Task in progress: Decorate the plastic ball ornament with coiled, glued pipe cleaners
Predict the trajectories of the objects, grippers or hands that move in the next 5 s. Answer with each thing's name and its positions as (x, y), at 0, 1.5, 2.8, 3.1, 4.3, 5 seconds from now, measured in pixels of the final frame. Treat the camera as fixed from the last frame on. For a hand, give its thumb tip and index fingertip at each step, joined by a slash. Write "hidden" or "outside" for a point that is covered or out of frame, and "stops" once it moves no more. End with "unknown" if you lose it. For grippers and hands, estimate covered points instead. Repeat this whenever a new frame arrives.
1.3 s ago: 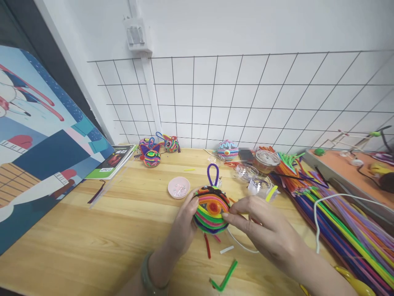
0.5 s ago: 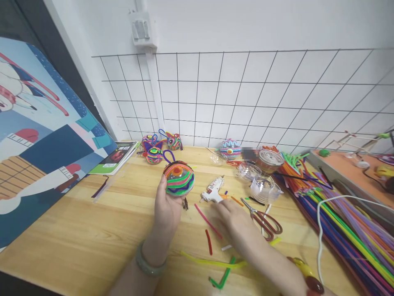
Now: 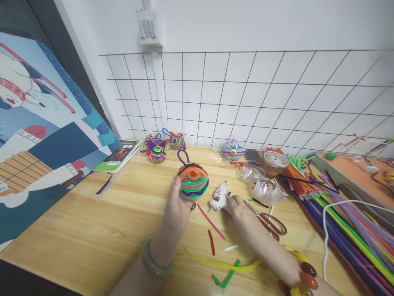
white hot glue gun: (220, 197) (248, 204) (248, 205) (248, 205) (257, 200) (260, 200)
left hand: (177, 175)/(188, 171) (206, 187)/(183, 166) stops
right hand: (235, 215)/(224, 201) (247, 224)/(242, 228) (248, 224)/(238, 224) (248, 223)/(238, 223) (256, 220)/(253, 227) (258, 221)/(258, 229)

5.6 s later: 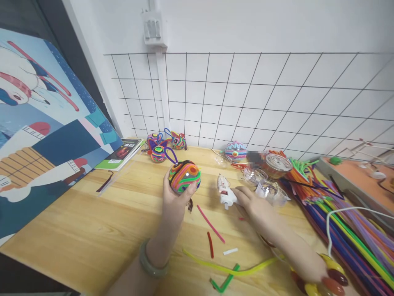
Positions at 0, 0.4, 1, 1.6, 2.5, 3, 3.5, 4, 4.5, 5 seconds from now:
multicolored ball ornament with purple loop: (185, 178) (185, 178) (199, 186) (219, 202) (219, 205) (218, 206) (219, 208) stops
long yellow pipe cleaner: (231, 271) (231, 271) (211, 244) (227, 210) (224, 212) (224, 214) stops
left hand: (196, 181)/(178, 167) (196, 182)/(177, 166) (211, 195)/(191, 171) (228, 223)/(215, 184) (218, 204)/(218, 185) (215, 201)/(214, 185) (213, 199)/(216, 186) (212, 198)/(218, 188) (209, 199)/(218, 189) (208, 198)/(217, 187)
right hand: (239, 201)/(230, 194) (234, 206)/(225, 200) (220, 248)/(205, 245) (239, 225)/(229, 213) (241, 224)/(227, 213) (236, 223)/(227, 216) (238, 226)/(226, 220) stops

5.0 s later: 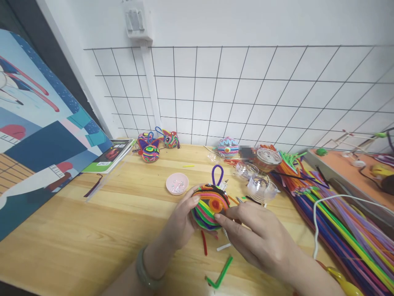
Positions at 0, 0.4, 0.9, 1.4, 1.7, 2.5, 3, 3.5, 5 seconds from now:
long yellow pipe cleaner: (211, 213) (211, 214) (211, 215) (210, 216) (210, 216) (210, 228) (212, 227) (213, 224) (230, 216)
left hand: (199, 197)/(208, 185) (200, 197)/(209, 186) (198, 197)/(208, 184) (198, 197)/(211, 186) (199, 199)/(210, 185) (197, 207)/(210, 192) (199, 206)/(211, 193) (192, 201)/(212, 192) (208, 203)/(211, 193)
right hand: (229, 224)/(218, 221) (231, 225)/(216, 219) (230, 225)/(216, 220) (230, 226)/(217, 221) (230, 226)/(216, 221) (237, 241)/(214, 231) (242, 244)/(218, 231) (237, 235)/(219, 226) (232, 229)/(214, 220)

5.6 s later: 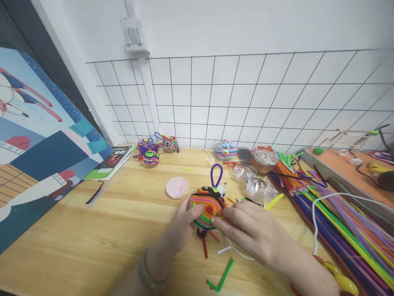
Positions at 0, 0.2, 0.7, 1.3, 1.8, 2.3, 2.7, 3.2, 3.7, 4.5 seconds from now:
long yellow pipe cleaner: (228, 216) (227, 216) (228, 217) (227, 215) (227, 215) (237, 212) stops
left hand: (206, 205)/(210, 196) (205, 205)/(210, 194) (205, 204)/(209, 194) (200, 202)/(211, 195) (211, 216)/(213, 197) (209, 213)/(205, 184) (208, 212)/(208, 190) (207, 212)/(208, 189) (212, 215)/(208, 190) (212, 215)/(208, 189)
right hand: (228, 228)/(213, 221) (228, 229)/(213, 222) (228, 229)/(212, 222) (231, 229)/(213, 220) (230, 227)/(213, 219) (233, 217)/(221, 217) (233, 215)/(222, 214) (231, 217)/(218, 214) (231, 220)/(218, 215) (232, 221)/(217, 217)

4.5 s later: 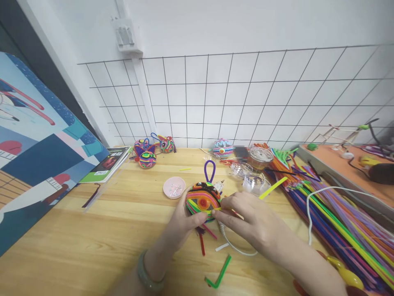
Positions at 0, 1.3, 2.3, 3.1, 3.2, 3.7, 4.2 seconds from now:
multicolored ball ornament with purple loop: (203, 203) (192, 194) (172, 183) (182, 189) (181, 189) (190, 195) (193, 197)
long yellow pipe cleaner: (234, 210) (234, 208) (203, 176) (214, 184) (219, 190) (231, 201) (230, 196)
red-handled scissors: hidden hidden (246, 211) (218, 228) (216, 226) (214, 224) (217, 221)
left hand: (207, 214)/(204, 188) (196, 204)/(187, 179) (167, 183)/(170, 176) (177, 187)/(180, 180) (179, 190)/(178, 179) (192, 202)/(187, 182) (197, 203)/(191, 183)
right hand: (226, 219)/(213, 215) (238, 236)/(216, 222) (250, 216)/(252, 221) (217, 230)/(210, 212) (215, 229)/(210, 210) (216, 221)/(211, 207) (221, 218)/(214, 207)

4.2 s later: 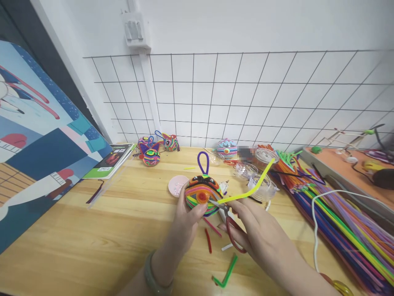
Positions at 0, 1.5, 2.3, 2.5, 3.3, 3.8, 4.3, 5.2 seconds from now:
multicolored ball ornament with purple loop: (203, 196) (206, 199) (204, 197) (203, 197) (177, 183) (181, 183) (183, 184) (202, 193)
long yellow pipe cleaner: (241, 196) (243, 190) (208, 228) stops
white hot glue gun: (223, 196) (223, 196) (223, 196) (223, 196) (218, 196) (220, 197) (247, 170) (266, 198)
red-handled scissors: hidden hidden (268, 223) (280, 231) (301, 236) stops
left hand: (208, 202)/(199, 182) (211, 204)/(202, 182) (203, 198)/(199, 182) (200, 197)/(199, 182) (165, 182)/(174, 167) (172, 183)/(179, 171) (174, 184)/(181, 172) (201, 197)/(196, 180)
right hand: (231, 218)/(224, 207) (229, 217)/(223, 208) (262, 222)/(260, 214) (281, 234)/(276, 233) (224, 212)/(226, 214) (229, 209)/(228, 202) (242, 189)/(248, 173) (239, 215)/(234, 209)

